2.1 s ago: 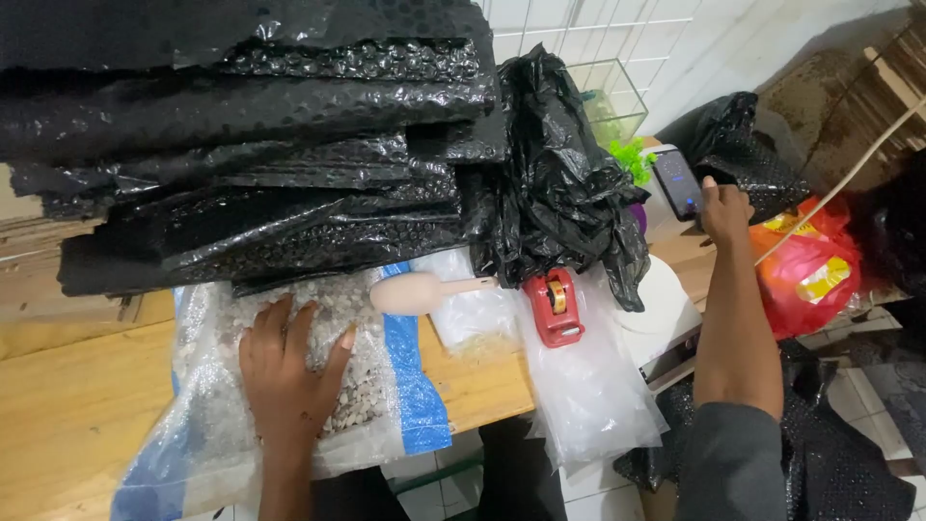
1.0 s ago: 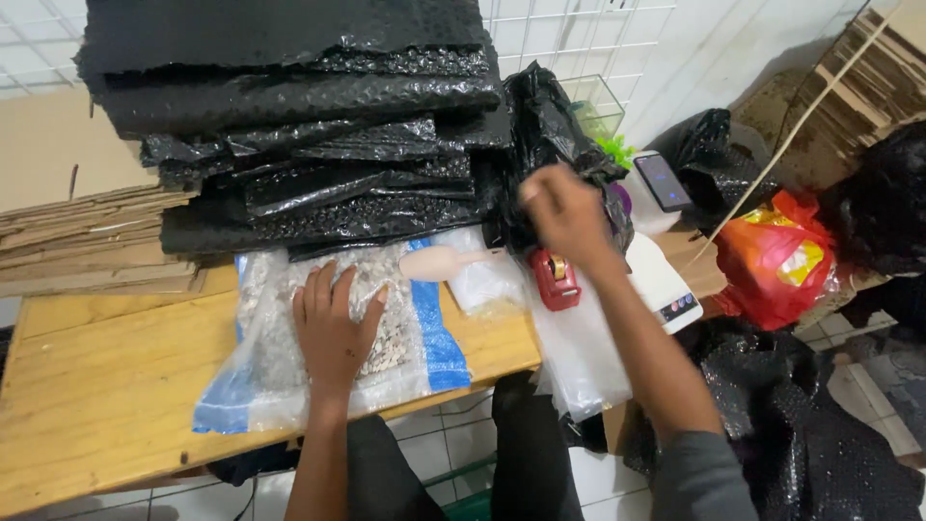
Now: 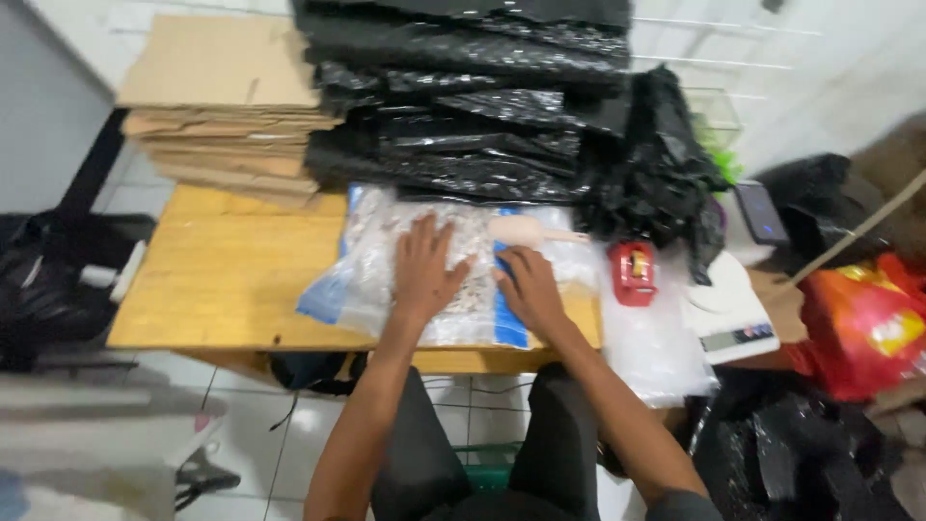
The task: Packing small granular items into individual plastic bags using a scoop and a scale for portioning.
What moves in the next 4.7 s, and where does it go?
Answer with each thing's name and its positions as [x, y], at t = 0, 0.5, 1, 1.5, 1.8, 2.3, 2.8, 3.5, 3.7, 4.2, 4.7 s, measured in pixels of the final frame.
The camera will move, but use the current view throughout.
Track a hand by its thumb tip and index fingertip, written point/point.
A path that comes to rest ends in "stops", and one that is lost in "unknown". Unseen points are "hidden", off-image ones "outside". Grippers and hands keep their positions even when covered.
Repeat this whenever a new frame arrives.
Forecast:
red tape dispenser: [632, 272] [632, 272] [629, 253] [628, 266] [628, 263] [654, 261] [663, 269] [635, 284] stops
small clear plastic bag: [654, 340] [654, 340] [654, 340] [654, 340] [654, 340] [656, 349] [608, 224] [561, 287] [543, 286] [530, 285] [515, 296]
left hand: [470, 261]/[451, 223] [438, 284]/[426, 254] [466, 283]/[462, 254] [633, 365]/[638, 339] [638, 364]/[636, 347] [645, 337]/[645, 335] [565, 237]/[570, 234] [511, 273]/[526, 270] [471, 261]/[487, 253] [485, 277]/[466, 250] [512, 314]/[525, 304]
right hand: [497, 272]/[495, 254] [502, 266]/[502, 254] [607, 274]/[612, 260] [618, 289]/[649, 266] [617, 289]/[654, 261] [661, 268]/[673, 262] [676, 285]/[688, 267] [573, 350]/[578, 288] [591, 350]/[584, 332] [593, 321]/[583, 326] [578, 333]/[581, 349]

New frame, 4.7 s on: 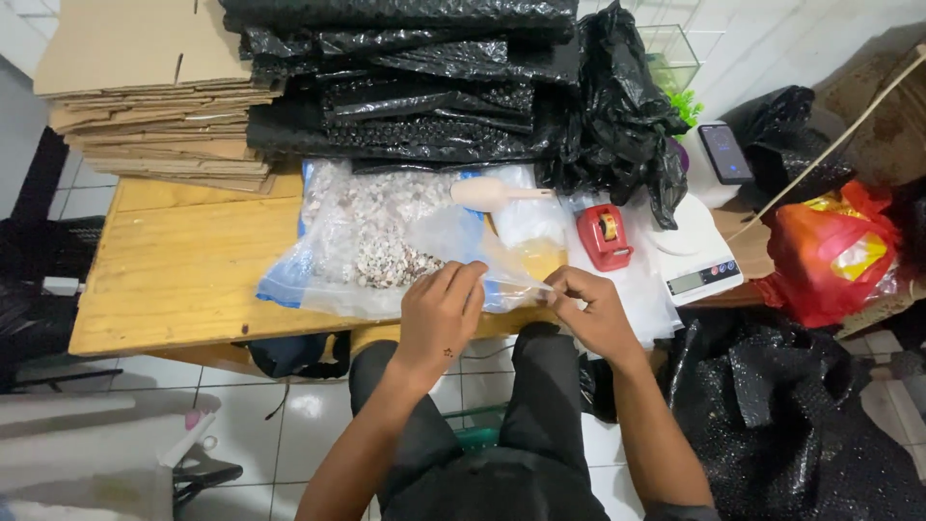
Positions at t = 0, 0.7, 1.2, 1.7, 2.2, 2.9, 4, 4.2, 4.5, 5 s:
small clear plastic bag: [480, 260] [501, 254] [481, 240] [491, 281] [501, 224] [548, 186] [576, 172] [576, 172] [576, 172] hidden
thin black charging cable: hidden hidden hidden hidden hidden hidden [828, 203] [760, 209] [746, 210] [758, 204]
left hand: [477, 279]/[489, 267] [468, 254]/[474, 247] [484, 272]/[484, 265] [534, 302]/[531, 314] [516, 221]/[512, 232] [575, 227]/[561, 192] [773, 168]/[774, 150] [779, 153]/[788, 126] [729, 179]/[755, 127] [722, 195]/[746, 126]
right hand: [546, 290]/[550, 306] [535, 299]/[531, 281] [498, 347]/[465, 333] [537, 333]/[526, 313] [765, 277]/[756, 271] [759, 236]/[754, 236] [758, 226]/[763, 215] [759, 211]/[755, 204] [742, 214]/[746, 202] [755, 204]/[754, 208]

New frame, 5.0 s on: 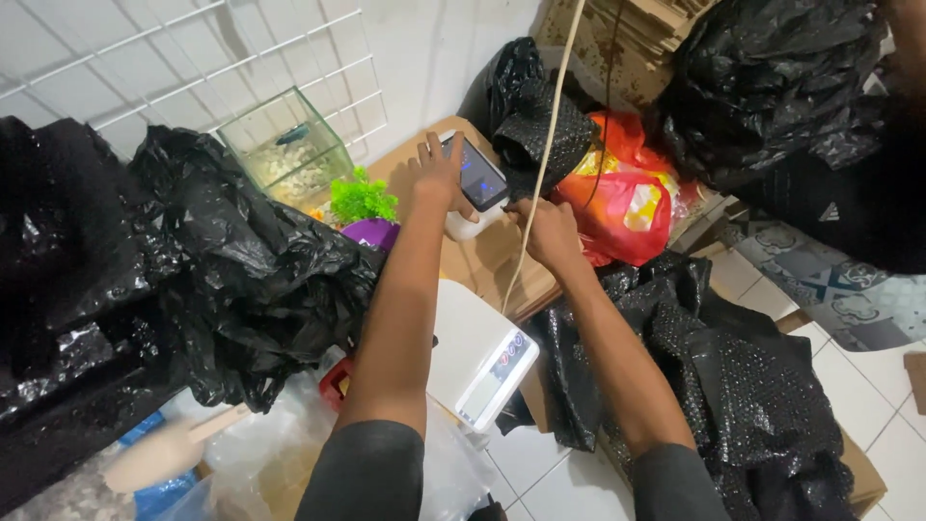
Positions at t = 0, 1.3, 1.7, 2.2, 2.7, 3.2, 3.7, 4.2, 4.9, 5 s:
loose black bubble wrap sheet: [723, 384] [723, 384] [723, 384] [723, 384] [723, 384] [723, 384] [701, 395] [651, 487] outside outside
left hand: [475, 221]/[457, 132] [492, 214]/[453, 125] [491, 214]/[452, 126] [492, 212]/[454, 133] [495, 210]/[453, 132] [483, 188]/[467, 102] [481, 247]/[474, 184] outside outside outside
right hand: [510, 215]/[514, 213] [505, 211]/[509, 217] [504, 213]/[510, 218] [506, 212]/[511, 217] [513, 222]/[514, 216] [529, 237]/[529, 206] [557, 389]/[554, 382] [507, 492]/[534, 505] outside/[246, 474] [258, 517]/[242, 477]

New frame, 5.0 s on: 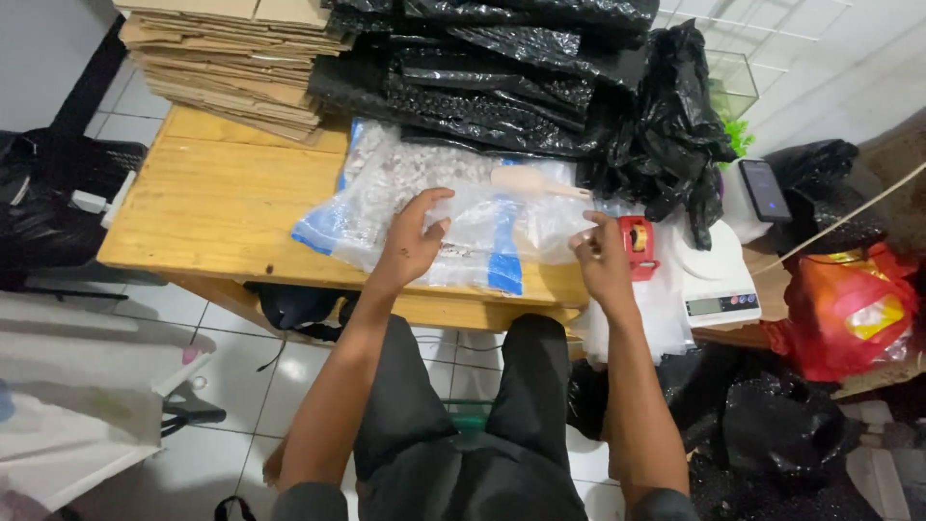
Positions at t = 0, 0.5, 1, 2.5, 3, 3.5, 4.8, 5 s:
small clear plastic bag: [506, 224] [509, 228] [507, 207] [499, 193] [511, 244] [512, 266] stops
left hand: [448, 219]/[455, 190] [456, 242]/[446, 187] [477, 221]/[472, 184] [485, 248]/[491, 230] [482, 254]/[487, 241] [488, 255]/[491, 281] [494, 276]/[478, 248] [508, 290]/[507, 268]
right hand: [574, 241]/[587, 215] [587, 229]/[584, 217] [571, 218]/[569, 189] [543, 237]/[532, 246] [538, 245]/[536, 256] [539, 253]/[538, 276] [539, 241]/[522, 253] [535, 232]/[513, 239]

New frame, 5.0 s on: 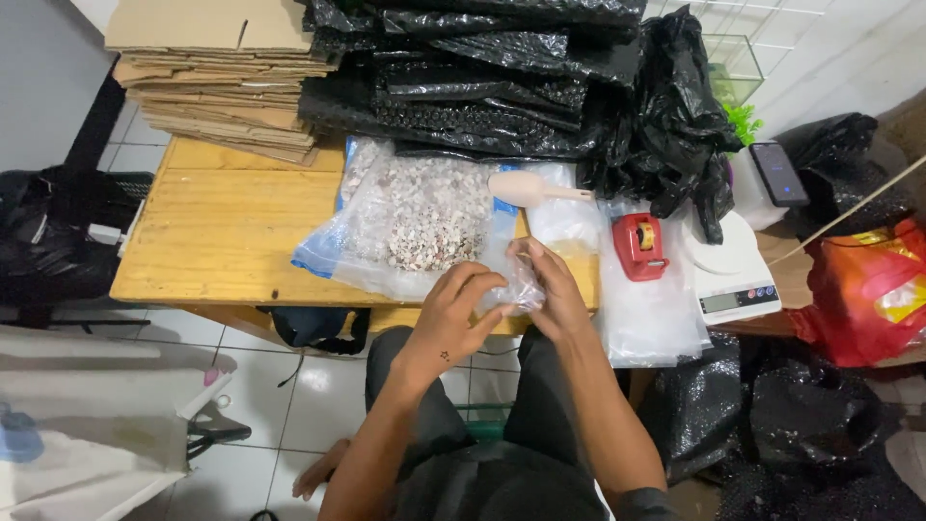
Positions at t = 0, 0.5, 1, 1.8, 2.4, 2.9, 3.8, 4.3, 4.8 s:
small clear plastic bag: [517, 279] [512, 253] [505, 237] [506, 231] [510, 230] [508, 226] [511, 255] [504, 251] [495, 255]
left hand: [510, 305]/[506, 283] [476, 282]/[486, 289] [481, 296]/[506, 268] [475, 282]/[493, 253] [488, 276]/[506, 257] [480, 264]/[497, 246] [506, 276]/[527, 237] [475, 215]/[484, 240] [478, 225]/[488, 230]
right hand: [533, 242]/[512, 250] [526, 255]/[530, 228] [527, 248]/[534, 227] [523, 260]/[536, 233] [528, 258]/[525, 230] [526, 254]/[522, 228] [538, 251]/[526, 227] [537, 244]/[528, 223] [527, 247]/[512, 238]

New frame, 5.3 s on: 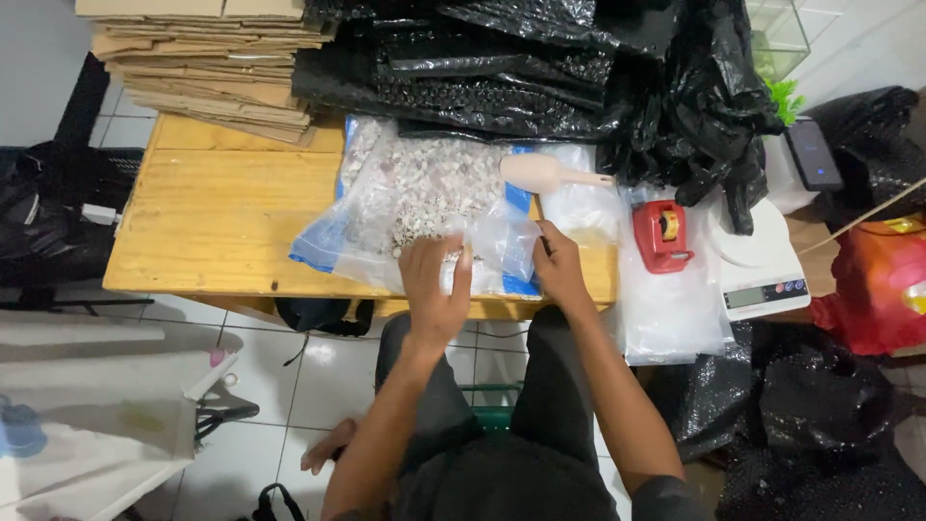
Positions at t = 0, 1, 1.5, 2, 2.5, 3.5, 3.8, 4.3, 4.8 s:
small clear plastic bag: [495, 243] [521, 225] [520, 225] [523, 221] [519, 219] [515, 235] stops
left hand: [466, 256]/[465, 242] [514, 393]/[506, 400] [515, 414]/[509, 415] [538, 434]/[553, 414] [520, 417]/[526, 401] [517, 411]/[506, 409] [518, 405]/[508, 409] [515, 405]/[504, 407] [518, 406]/[504, 414]
right hand: [537, 233]/[521, 232] [535, 232]/[534, 227] [527, 243]/[526, 240] [530, 232]/[528, 230] [525, 232]/[524, 232] [520, 252]/[525, 238] [518, 251]/[523, 237] [526, 231]/[518, 226] [517, 250]/[521, 232]

